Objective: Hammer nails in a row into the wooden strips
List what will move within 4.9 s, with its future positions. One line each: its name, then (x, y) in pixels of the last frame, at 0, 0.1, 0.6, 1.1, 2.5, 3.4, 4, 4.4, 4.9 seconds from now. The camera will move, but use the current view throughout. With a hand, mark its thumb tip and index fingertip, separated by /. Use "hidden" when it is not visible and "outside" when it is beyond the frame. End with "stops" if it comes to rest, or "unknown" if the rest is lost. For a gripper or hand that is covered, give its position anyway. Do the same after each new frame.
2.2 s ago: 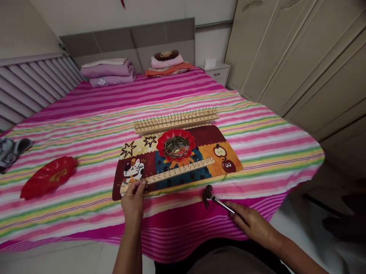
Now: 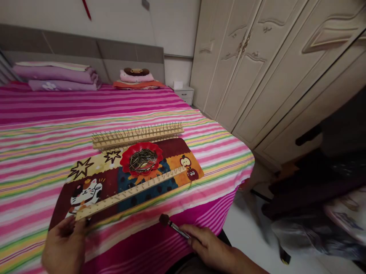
claw hammer: (182, 233) (181, 232) (197, 215) (198, 212) (198, 213) (198, 215) (198, 215) (196, 218) (174, 199)
wooden strip with nails: (137, 189) (139, 188) (163, 177) stops
metal nail: hidden hidden hidden hidden (141, 163) (138, 186) (140, 185) stops
left hand: (86, 215)/(82, 212) (92, 211)/(88, 209) (103, 202)/(99, 198) (141, 166)/(144, 167) (141, 162)/(139, 166) (138, 188)/(136, 187) (140, 186)/(140, 185) (141, 186)/(141, 185) (141, 189)/(143, 187)
right hand: (190, 240)/(176, 233) (190, 240)/(176, 233) (201, 219)/(192, 212) (203, 214)/(194, 210) (201, 214)/(194, 208) (201, 216)/(194, 209) (201, 216)/(193, 209) (198, 219)/(191, 210) (175, 204)/(170, 193)

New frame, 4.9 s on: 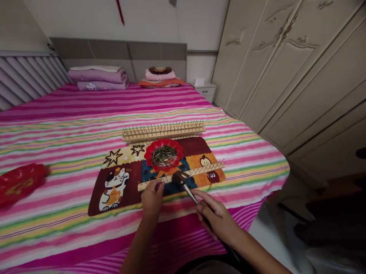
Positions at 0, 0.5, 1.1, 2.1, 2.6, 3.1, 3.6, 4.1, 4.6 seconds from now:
claw hammer: (194, 199) (178, 194) (208, 216) (212, 216) (211, 216) (211, 219) (211, 219) (201, 208) (174, 195)
metal nail: hidden hidden hidden hidden (150, 160) (151, 182) (154, 181) stops
left hand: (162, 183)/(163, 182) (161, 183)/(163, 183) (157, 182)/(157, 180) (167, 160)/(167, 163) (150, 162)/(148, 159) (152, 182)/(148, 182) (155, 181)/(153, 182) (156, 183)/(157, 183) (155, 185)/(157, 185)
right hand: (196, 203)/(190, 192) (180, 197)/(172, 186) (214, 223)/(201, 210) (218, 221)/(204, 208) (216, 223)/(204, 210) (215, 224)/(203, 211) (215, 224)/(204, 212) (206, 211)/(196, 201) (177, 200)/(167, 192)

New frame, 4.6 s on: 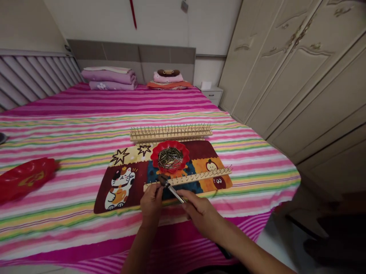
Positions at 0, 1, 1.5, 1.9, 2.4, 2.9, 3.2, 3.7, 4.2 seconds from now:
claw hammer: (181, 199) (211, 224) (211, 224) stops
left hand: (161, 186)/(162, 187) (153, 216)/(153, 210) (154, 220)/(155, 213) stops
right hand: (184, 204)/(174, 194) (220, 231)/(208, 219) unknown

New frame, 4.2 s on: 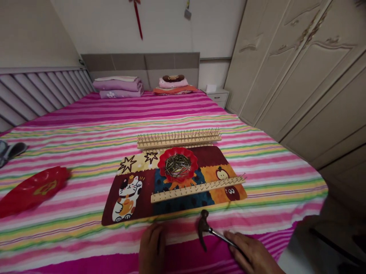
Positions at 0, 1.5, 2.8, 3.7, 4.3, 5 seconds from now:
metal nail: hidden hidden hidden hidden (168, 169) (163, 195)
left hand: (161, 233)/(162, 227) (178, 160)/(179, 159) (179, 158)/(173, 157) (186, 167)/(186, 171) (169, 169)/(164, 166) (164, 195)/(160, 195)
right hand: (234, 245)/(222, 235) (237, 241)/(225, 225) (237, 241)/(224, 225) (237, 240)/(225, 224) (236, 242)/(225, 232) (234, 244)/(223, 233)

